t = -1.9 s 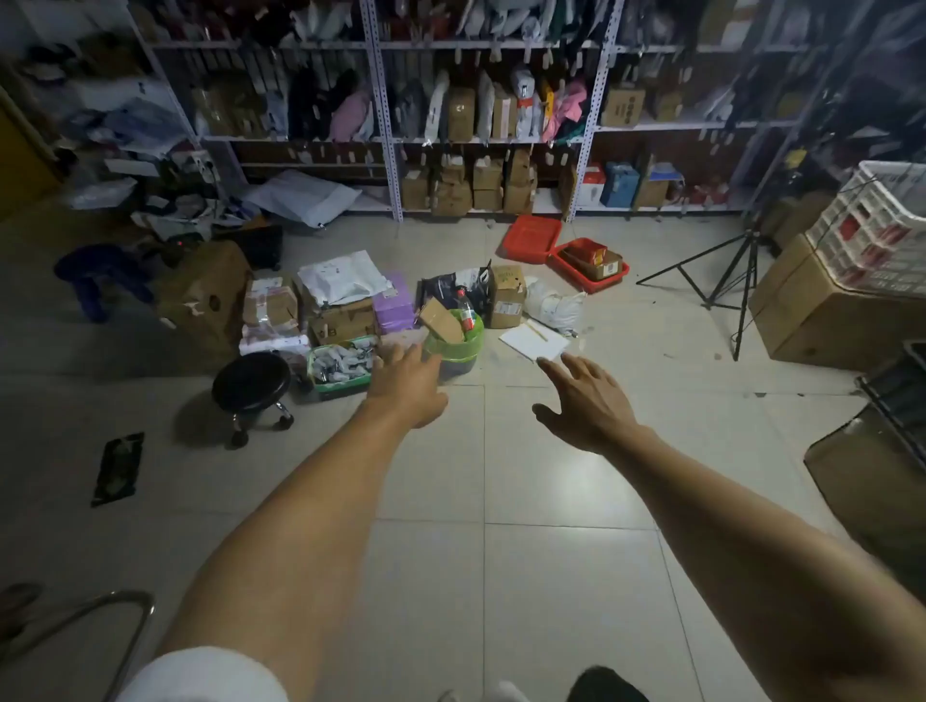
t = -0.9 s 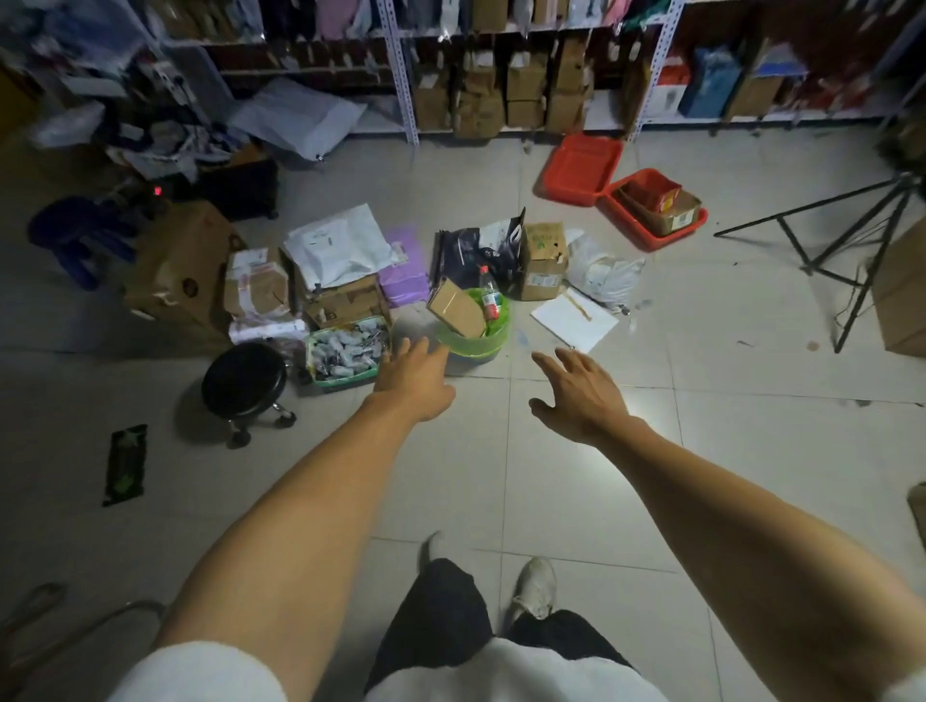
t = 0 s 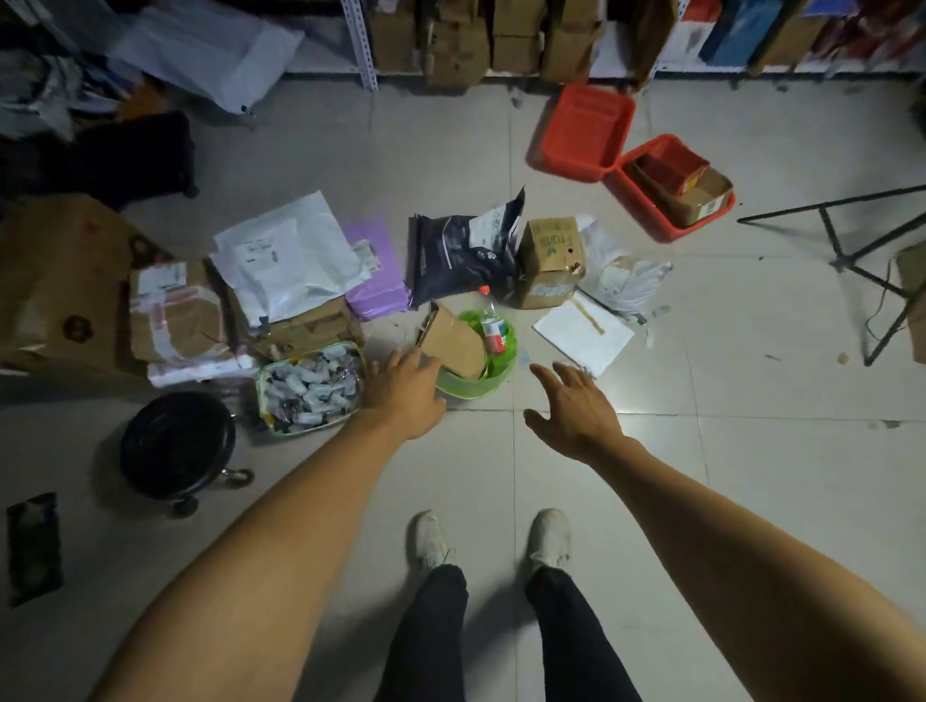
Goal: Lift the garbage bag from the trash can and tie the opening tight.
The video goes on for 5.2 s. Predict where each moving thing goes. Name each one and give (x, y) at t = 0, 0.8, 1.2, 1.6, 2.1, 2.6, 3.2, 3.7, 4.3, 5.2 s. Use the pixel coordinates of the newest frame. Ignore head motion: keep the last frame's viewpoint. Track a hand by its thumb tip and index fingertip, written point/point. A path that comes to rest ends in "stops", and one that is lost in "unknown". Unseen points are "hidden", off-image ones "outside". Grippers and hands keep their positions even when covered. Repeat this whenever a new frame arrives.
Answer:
left hand: (441, 395)/(434, 359) (447, 349)/(440, 325) (450, 342)/(435, 317) (449, 344)/(438, 318) (446, 346)/(434, 321) (438, 374)/(428, 362) (443, 372)/(443, 374) (443, 381)/(442, 380) (437, 379)/(439, 373) (423, 342)/(428, 345)
right hand: (523, 411)/(535, 361) (490, 344)/(502, 325) (485, 338)/(501, 327) (488, 341)/(504, 329) (492, 341)/(503, 326) (514, 345)/(509, 354) (515, 349)/(515, 358) (522, 355)/(516, 358) (523, 361)/(520, 358) (526, 327)/(528, 321)

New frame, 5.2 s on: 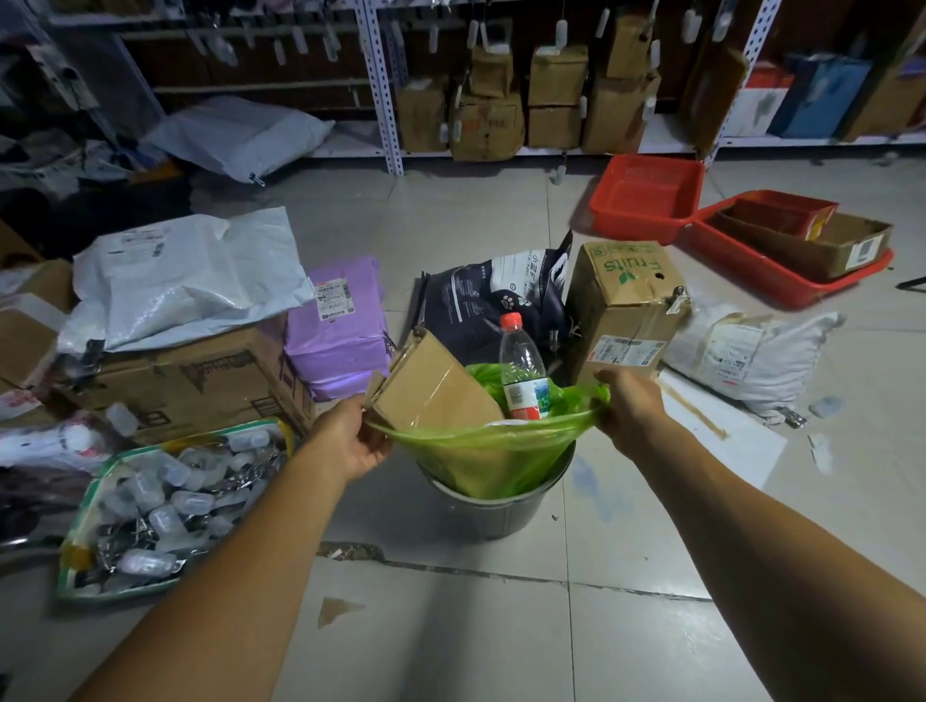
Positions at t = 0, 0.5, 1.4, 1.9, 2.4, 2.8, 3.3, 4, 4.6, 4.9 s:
green drawstring garbage bag: (495, 439) (494, 440) (487, 426) (489, 416) (481, 393) (473, 397) (474, 403) (478, 389) (474, 389) (467, 390)
left hand: (378, 398)/(383, 401) (391, 418)/(409, 410) (395, 393)/(410, 388) (387, 354)/(397, 356) (393, 340)/(397, 353) (379, 341)/(383, 342) (410, 328)/(406, 343) (385, 267)/(393, 268) (357, 266)/(370, 251) (354, 275)/(365, 257)
right hand: (598, 378)/(601, 369) (579, 371)/(585, 372) (558, 341)/(549, 344) (567, 331)/(567, 345) (584, 265)/(562, 279) (548, 283)/(534, 285) (542, 313)/(532, 316) (572, 368)/(563, 368) (562, 319)/(561, 343) (499, 395)/(521, 395)

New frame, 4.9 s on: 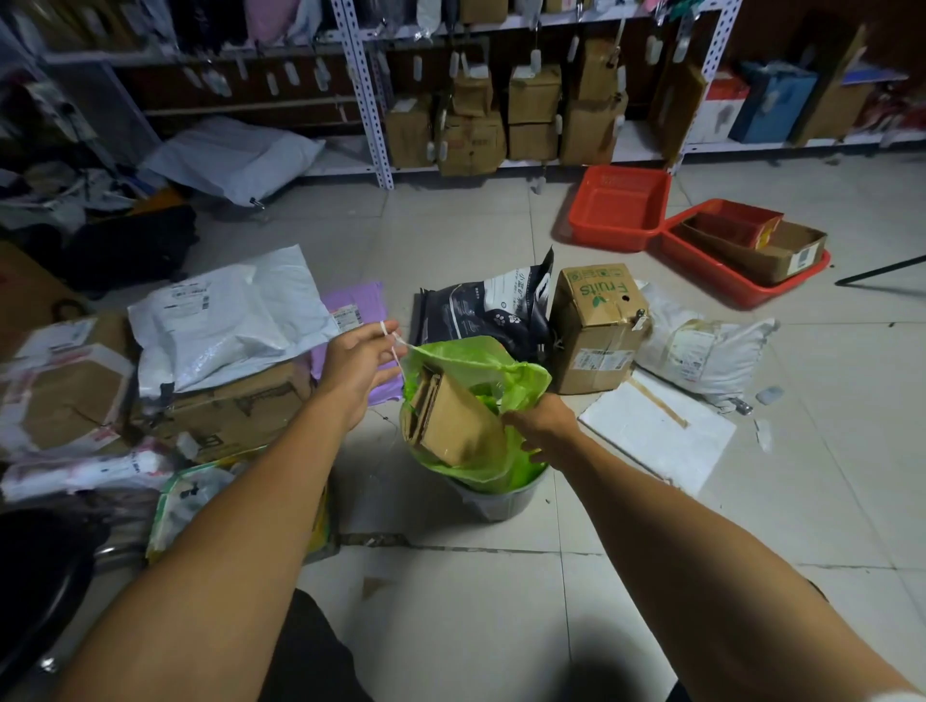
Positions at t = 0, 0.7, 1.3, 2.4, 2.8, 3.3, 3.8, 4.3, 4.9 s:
green drawstring garbage bag: (476, 415) (481, 416) (483, 413) (494, 414) (497, 415) (504, 423) (499, 420) stops
left hand: (390, 341)/(396, 325) (391, 344)/(397, 325) (407, 342)/(409, 317) (421, 321)/(420, 289) (466, 328)/(463, 291) (525, 344)/(524, 344) (468, 337)/(491, 362) (477, 341)/(484, 358) (462, 335)/(482, 355)
right hand: (501, 421)/(517, 418) (528, 412)/(542, 427) (510, 421)/(517, 428) (538, 273)/(536, 256) (539, 264)/(539, 243) (513, 271)/(513, 253) (537, 323)/(520, 306) (487, 355)/(490, 353) (515, 350)/(513, 359)

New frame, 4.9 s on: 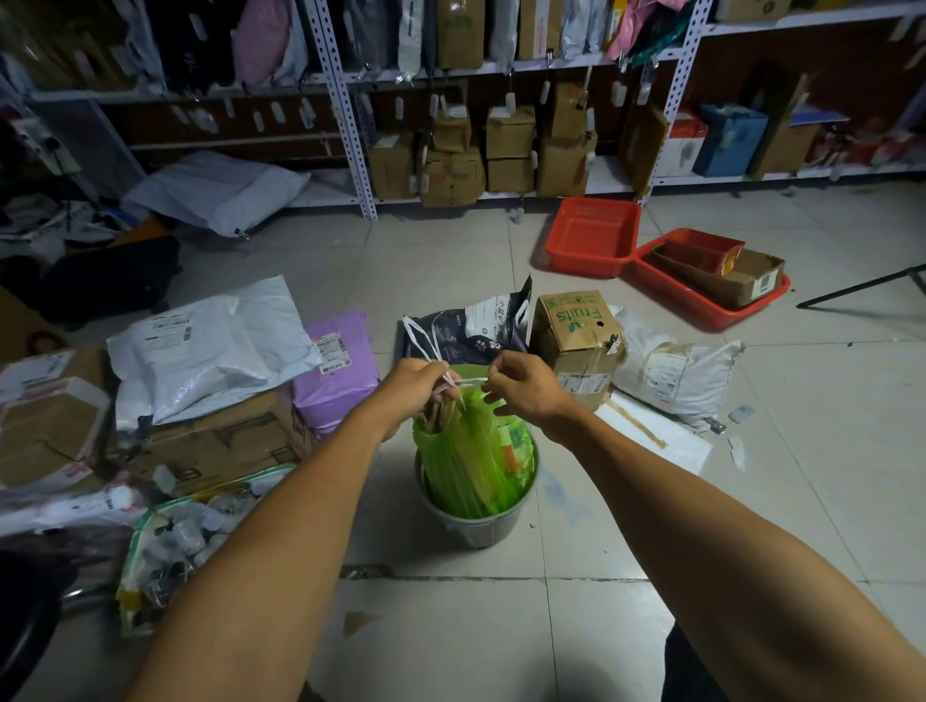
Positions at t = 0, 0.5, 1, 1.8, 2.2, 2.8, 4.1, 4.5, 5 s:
left hand: (441, 363)/(460, 382) (437, 374)/(450, 387) (440, 404)/(438, 396) (448, 402)/(445, 424) (429, 384)/(431, 404) (392, 402)/(400, 411) (430, 417)/(433, 408) (435, 398)/(439, 394) (436, 398)/(431, 399)
right hand: (492, 376)/(490, 385) (444, 389)/(461, 388) (449, 399)/(450, 402) (472, 407)/(462, 408) (478, 399)/(478, 402) (524, 405)/(525, 421) (462, 402)/(462, 410) (445, 403)/(444, 412) (456, 398)/(461, 411)

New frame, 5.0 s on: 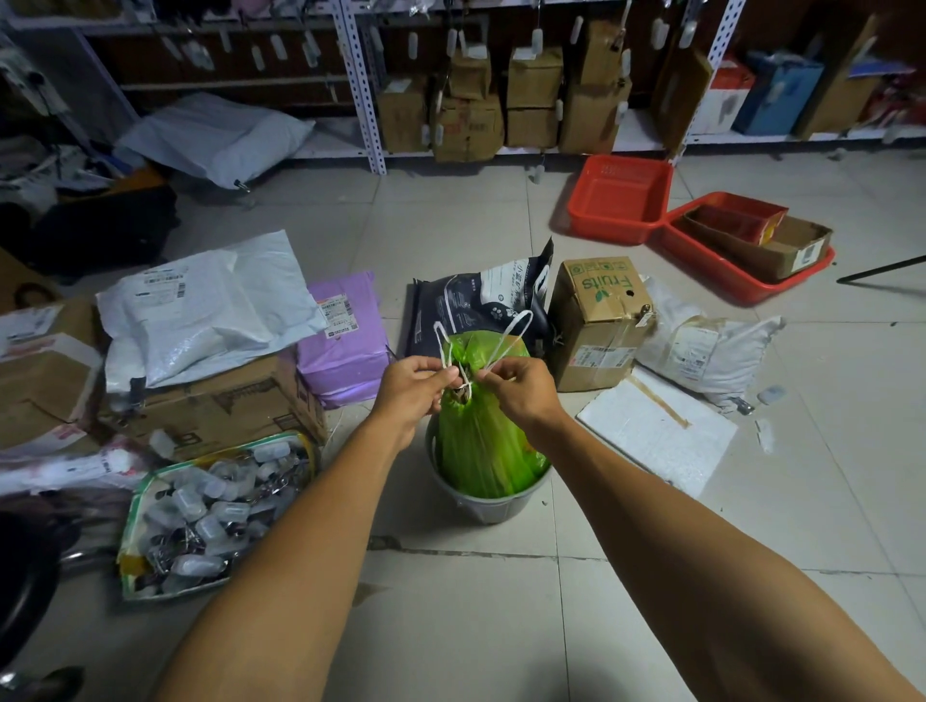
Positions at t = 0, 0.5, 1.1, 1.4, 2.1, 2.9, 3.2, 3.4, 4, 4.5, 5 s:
left hand: (453, 370)/(447, 370) (464, 376)/(474, 372) (463, 383)/(472, 382) (455, 385)/(448, 379) (445, 382)/(458, 377) (440, 384)/(441, 384) (434, 385)/(434, 392) (432, 384)/(436, 387) (431, 386)/(435, 387) (425, 391)/(429, 402) (404, 382)/(402, 378)
right hand: (476, 371)/(481, 385) (467, 374)/(473, 371) (473, 372)/(476, 385) (467, 372)/(478, 376) (463, 385)/(461, 389) (478, 382)/(476, 382) (507, 388)/(506, 389) (499, 403)/(503, 381) (439, 395)/(450, 387) (459, 390)/(468, 398) (463, 346)/(480, 364)

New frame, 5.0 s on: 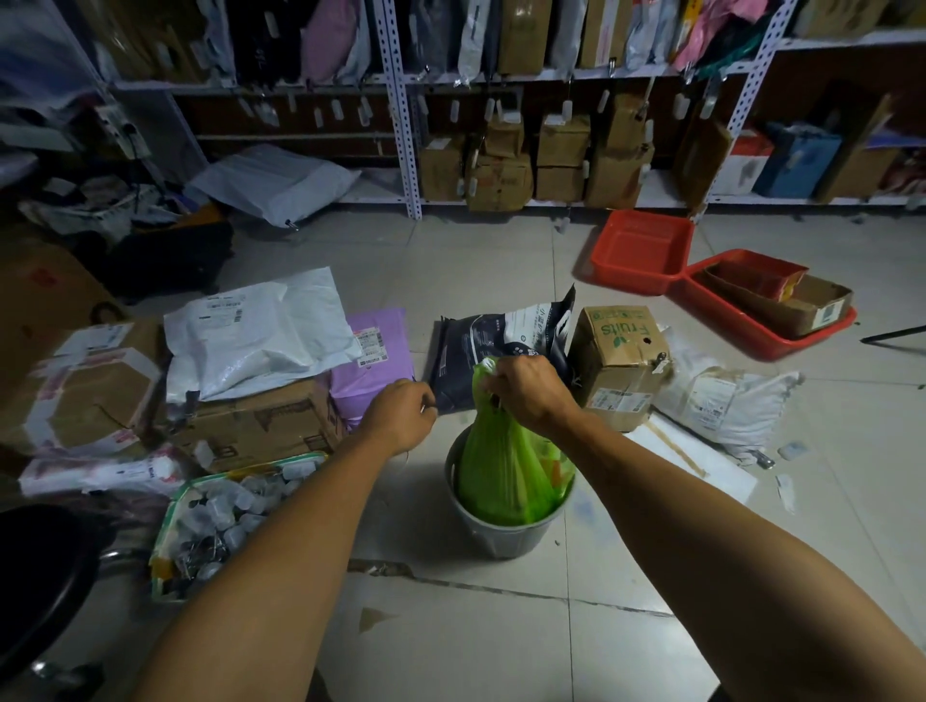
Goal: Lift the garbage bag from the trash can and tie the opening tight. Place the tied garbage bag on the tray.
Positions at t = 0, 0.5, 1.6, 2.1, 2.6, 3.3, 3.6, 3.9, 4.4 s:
green drawstring garbage bag: (509, 454) (535, 358) hidden hidden hidden hidden hidden hidden hidden
left hand: (432, 408)/(430, 405) (418, 325)/(419, 326) unknown
right hand: (487, 379)/(502, 397) (513, 242)/(550, 265) unknown

